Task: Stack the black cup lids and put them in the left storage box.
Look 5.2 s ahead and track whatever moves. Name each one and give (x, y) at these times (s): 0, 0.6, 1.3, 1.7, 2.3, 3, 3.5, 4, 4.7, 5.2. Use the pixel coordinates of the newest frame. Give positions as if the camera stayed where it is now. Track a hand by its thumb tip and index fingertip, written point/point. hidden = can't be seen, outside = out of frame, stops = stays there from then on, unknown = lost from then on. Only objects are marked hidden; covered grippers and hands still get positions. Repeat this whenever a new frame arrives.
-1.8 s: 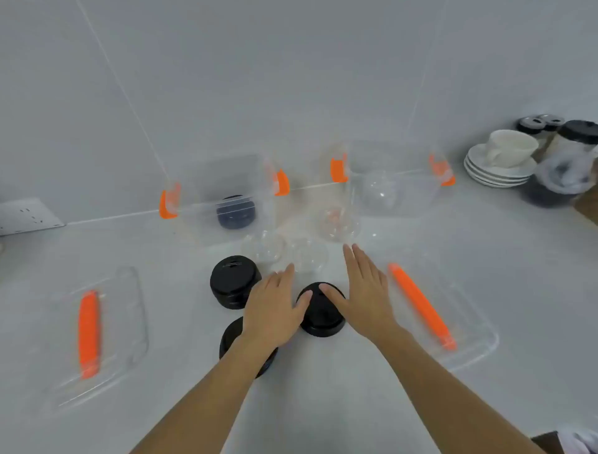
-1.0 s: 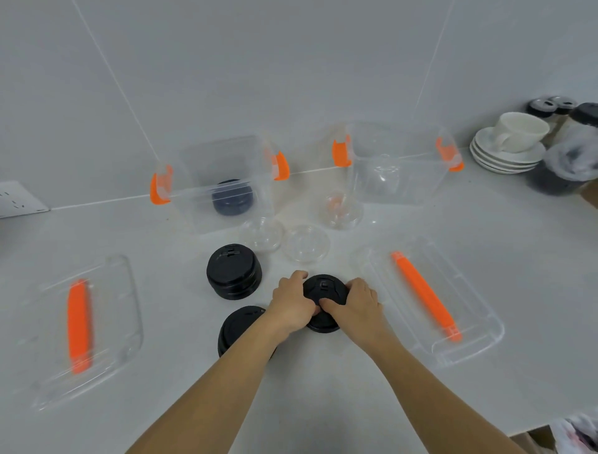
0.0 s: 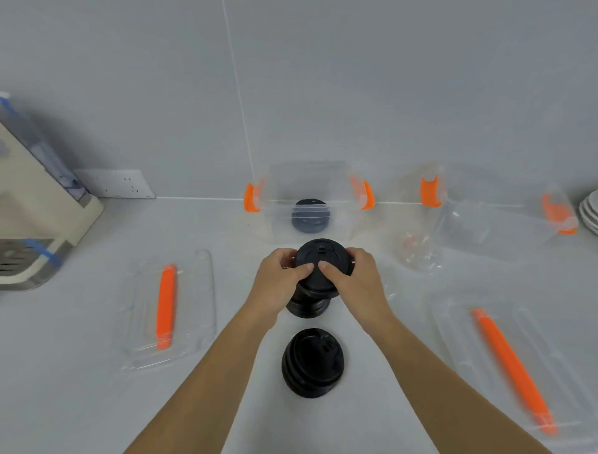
stack of black cup lids: (322, 267) (304, 274) (304, 277) (304, 276) (310, 278) (315, 326) (308, 335) (300, 339) (299, 298) (310, 184)
stack of black cup lids: (307, 303) (307, 303) (303, 300) (303, 302) (306, 313) (310, 365) (304, 373) (295, 376) (293, 331) (308, 204)
stack of black cup lids: (313, 362) (313, 362) (313, 362) (313, 362) (313, 362) (313, 362) (307, 390) (300, 388) (297, 345) (309, 229)
left hand: (310, 263)/(305, 250) (294, 274)/(291, 267) (297, 271)/(294, 277) (299, 269)/(299, 277) (306, 268)/(299, 273) (316, 313)/(302, 320) (305, 324)/(308, 334) (287, 323)/(295, 333) (283, 277)/(294, 289) (300, 167)/(293, 166)
right hand: (320, 260)/(335, 251) (302, 272)/(314, 269) (301, 272)/(311, 277) (301, 269)/(313, 272) (313, 271)/(321, 276) (322, 316)/(324, 330) (307, 324)/(318, 332) (300, 333)/(307, 330) (300, 289)/(307, 286) (315, 174)/(317, 179)

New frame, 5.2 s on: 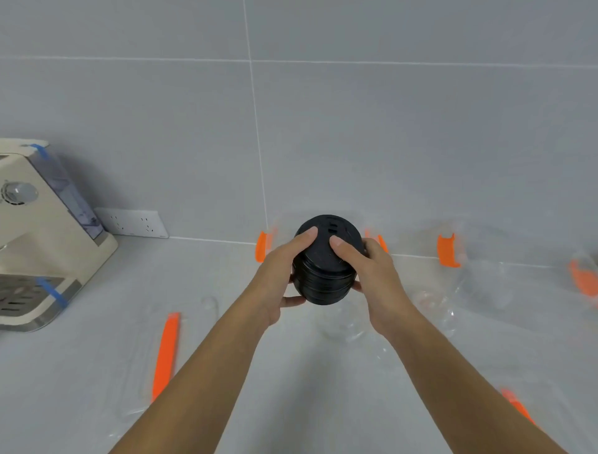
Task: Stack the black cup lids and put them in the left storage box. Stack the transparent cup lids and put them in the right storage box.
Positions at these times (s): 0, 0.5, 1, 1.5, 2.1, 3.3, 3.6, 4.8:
stack of black cup lids: (327, 248) (333, 192) (325, 225) (327, 236) stops
stack of black cup lids: (325, 277) (330, 214) (324, 244) (324, 253) hidden hidden hidden hidden
stack of black cup lids: (323, 294) (326, 235) (323, 266) (321, 275) hidden hidden hidden hidden
transparent cup lid: (392, 338) (392, 338) (392, 338) (392, 338) (392, 338) (392, 338) (388, 336) (425, 304)
left hand: (317, 231)/(309, 226) (327, 174)/(329, 188) (326, 209)/(324, 220) (325, 217)/(325, 227) (321, 198)/(305, 197) (395, 334)/(367, 294) (402, 366)/(398, 337) (414, 299)/(405, 290)
right hand: (332, 239)/(334, 240) (337, 182)/(339, 190) (323, 214)/(326, 222) (324, 222)/(329, 227) (331, 203)/(349, 192) (396, 333)/(415, 302) (394, 344)/(402, 314) (442, 304)/(445, 284)

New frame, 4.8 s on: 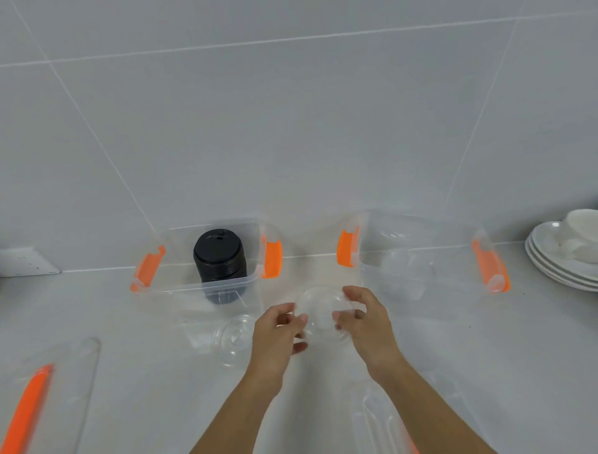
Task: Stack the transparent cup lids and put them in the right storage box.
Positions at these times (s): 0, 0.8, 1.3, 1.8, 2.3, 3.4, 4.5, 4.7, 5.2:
transparent cup lid: (322, 314) (343, 312) (342, 317) (337, 322) (289, 317) (241, 334) (236, 348) (243, 346) (295, 293)
transparent cup lid: (343, 317) (343, 317) (342, 322) (338, 326) (287, 327) hidden hidden hidden hidden
transparent cup lid: (237, 340) (237, 340) (237, 340) (237, 340) (237, 340) (237, 340) (237, 355) (243, 354) (294, 302)
left hand: (303, 313)/(296, 303) (322, 303)/(325, 294) (323, 315)/(325, 306) (331, 318)/(325, 318) (283, 316)/(267, 309) (228, 327)/(219, 320) (224, 336)/(218, 336) (231, 335)/(227, 332) (286, 286)/(275, 275)
right hand: (335, 313)/(340, 289) (356, 309)/(363, 295) (347, 312)/(362, 317) (337, 314)/(354, 307) (289, 312)/(305, 296) (239, 327)/(268, 302) (237, 336)/(247, 330) (245, 334)/(259, 326) (299, 285)/(305, 277)

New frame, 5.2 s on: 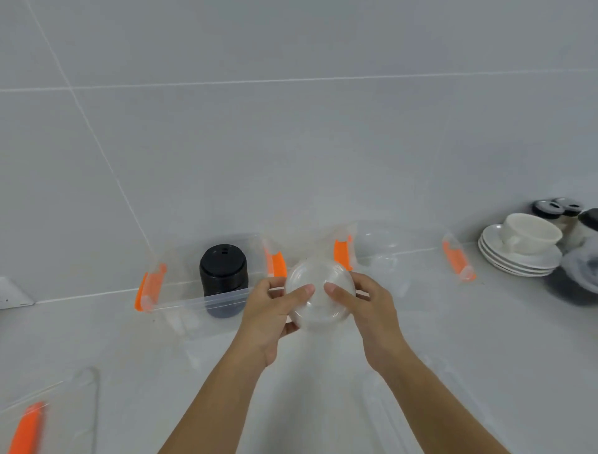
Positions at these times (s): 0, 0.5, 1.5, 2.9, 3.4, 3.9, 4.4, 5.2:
transparent cup lid: (319, 292) (422, 219) (401, 256) (399, 263) (397, 265) (395, 262) (396, 260) (395, 256)
transparent cup lid: (319, 300) (409, 228) hidden hidden hidden hidden hidden hidden
left hand: (312, 286)/(297, 279) (407, 217)/(384, 216) (394, 245)/(382, 245) (396, 246)/(382, 251) (392, 247)/(377, 255) (384, 259)/(376, 265) (381, 255)/(380, 258) (381, 234)/(383, 257)
right hand: (325, 283)/(328, 276) (418, 214)/(422, 211) (396, 245)/(404, 250) (396, 249)/(398, 255) (393, 248)/(398, 256) (393, 247)/(397, 262) (396, 249)/(396, 260) (395, 233)/(396, 249)

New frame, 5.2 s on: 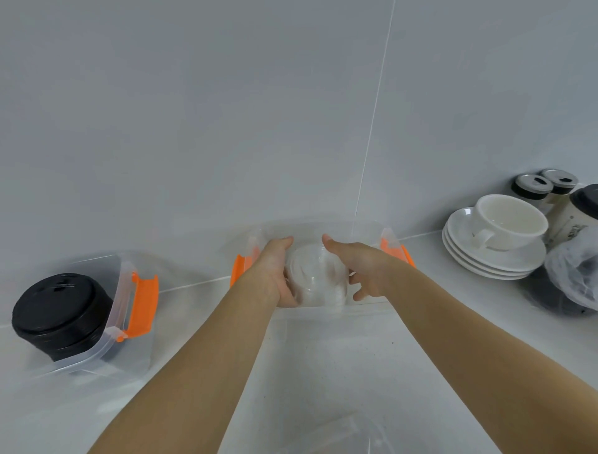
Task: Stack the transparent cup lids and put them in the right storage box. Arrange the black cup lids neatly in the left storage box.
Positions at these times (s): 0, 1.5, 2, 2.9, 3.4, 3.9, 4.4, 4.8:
stack of black cup lids: (61, 311) (61, 311) (61, 311) (45, 314) (54, 314) (68, 308) (68, 309) (61, 310)
left hand: (300, 240)/(309, 268) outside outside (19, 284)/(51, 327) (21, 284)/(51, 322) (37, 282)/(66, 305) (34, 278)/(54, 316) (42, 280)/(55, 310)
right hand: (322, 236)/(331, 252) outside/(67, 124) (24, 245)/(82, 256) (43, 283)/(64, 296) (63, 270)/(104, 303) (93, 279)/(111, 323) (90, 270)/(112, 310) (51, 295)/(95, 299)

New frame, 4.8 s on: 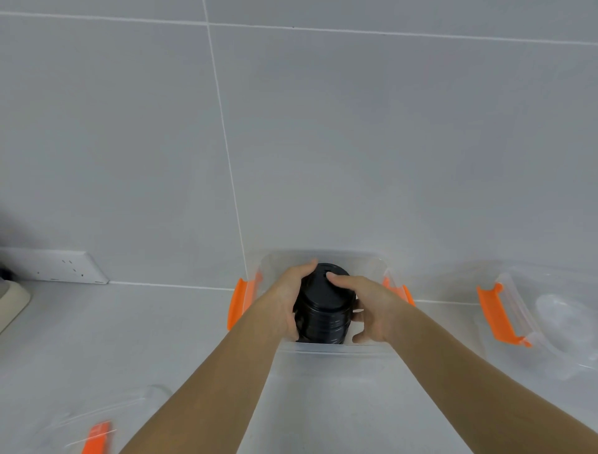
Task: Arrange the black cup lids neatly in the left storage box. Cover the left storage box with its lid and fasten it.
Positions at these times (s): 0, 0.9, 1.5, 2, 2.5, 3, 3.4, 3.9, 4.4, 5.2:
clear box lid with orange handle: (96, 441) (96, 441) (96, 441) (96, 441) (96, 441) outside outside (127, 321) (282, 298) (324, 260)
left hand: (325, 265)/(326, 293) (302, 245)/(295, 274) (262, 213)/(244, 214) outside outside outside outside outside (102, 334)/(27, 233) (255, 291)/(231, 244)
right hand: (323, 279)/(331, 290) (330, 255)/(333, 267) (339, 215)/(340, 221) (138, 410)/(184, 323) outside/(188, 439) outside outside (223, 324)/(268, 268) (415, 286)/(409, 289) (411, 269)/(419, 253)

